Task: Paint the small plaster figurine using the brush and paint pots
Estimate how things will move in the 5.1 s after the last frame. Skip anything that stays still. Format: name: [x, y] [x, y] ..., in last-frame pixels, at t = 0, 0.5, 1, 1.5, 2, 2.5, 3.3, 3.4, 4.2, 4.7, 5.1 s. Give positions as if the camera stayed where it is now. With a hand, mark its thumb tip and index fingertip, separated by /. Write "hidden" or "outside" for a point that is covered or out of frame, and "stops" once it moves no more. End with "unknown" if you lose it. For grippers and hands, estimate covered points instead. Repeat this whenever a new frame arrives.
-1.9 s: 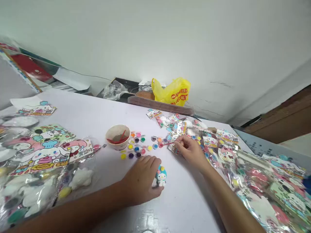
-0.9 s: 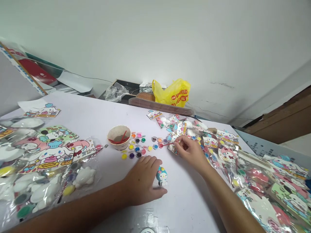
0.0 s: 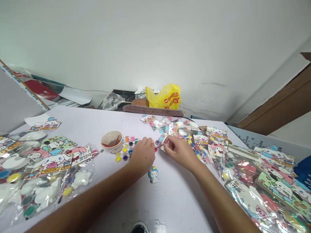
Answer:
thin red paintbrush: [163, 145] [163, 146] [163, 147] [163, 146] [163, 146] [164, 145] [161, 148] [161, 148] [162, 147] [168, 145] [170, 144]
left hand: [153, 152]/[152, 149] [154, 154]/[154, 152] [153, 153]/[154, 154] [154, 150]/[155, 152] [153, 150]/[151, 155] [151, 149]/[151, 155] [152, 148]/[150, 155] [152, 148]/[150, 156] [152, 147]/[151, 154] [154, 148]/[152, 152] [153, 147]/[154, 147]
right hand: [166, 145]/[165, 148] [166, 146]/[166, 149] [167, 146]/[168, 149] [167, 146]/[167, 149] [167, 146]/[167, 149] [169, 145]/[170, 148] [165, 148]/[166, 151] [165, 149]/[166, 153] [167, 147]/[168, 150] [174, 145]/[175, 149] [176, 144]/[176, 148]

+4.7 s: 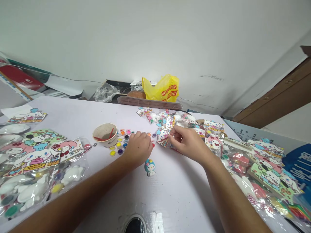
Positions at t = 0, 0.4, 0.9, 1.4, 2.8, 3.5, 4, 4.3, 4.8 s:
thin red paintbrush: [166, 138] [168, 137] [165, 138] [164, 137] [165, 165] [164, 165] [162, 161] stops
strip of yellow, blue and red paint pots: [153, 146] [150, 146] [147, 147] stops
left hand: [150, 141]/[149, 146] [150, 140]/[151, 141] [138, 170]/[141, 166] [142, 173]/[145, 161] [139, 173]/[145, 161] [141, 177]/[147, 159] [148, 180]/[148, 160] [149, 175]/[148, 162] [143, 170]/[147, 158]
right hand: [171, 138]/[173, 142] [174, 137]/[174, 141] [172, 137]/[173, 142] [172, 135]/[171, 138] [174, 157]/[175, 165] [173, 157]/[175, 166] [172, 156]/[174, 165] [173, 155]/[175, 164] [174, 157]/[172, 163]

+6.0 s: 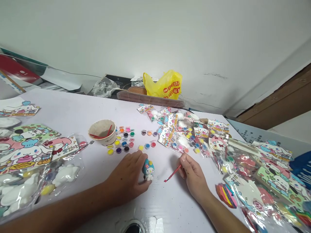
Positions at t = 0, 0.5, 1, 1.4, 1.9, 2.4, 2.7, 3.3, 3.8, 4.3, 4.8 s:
thin red paintbrush: [173, 173] [168, 169] [163, 169] stops
right hand: [181, 156]/[183, 171] [177, 157]/[178, 169] [173, 161]/[174, 171] [173, 162]/[173, 170] stops

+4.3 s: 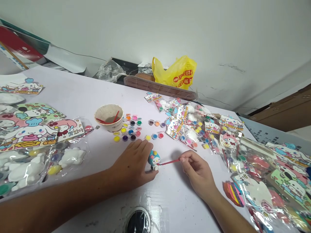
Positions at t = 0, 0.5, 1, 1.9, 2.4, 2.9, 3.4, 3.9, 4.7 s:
left hand: [153, 168]/[152, 154] [153, 168]/[152, 154] [153, 168]/[153, 154] [152, 169]/[153, 155] [152, 164]/[156, 148] stops
right hand: [181, 157]/[181, 165] [181, 157]/[181, 165] [181, 156]/[182, 164] [183, 155]/[183, 162] [187, 153]/[186, 162] [186, 153]/[184, 161] [184, 154]/[182, 161] stops

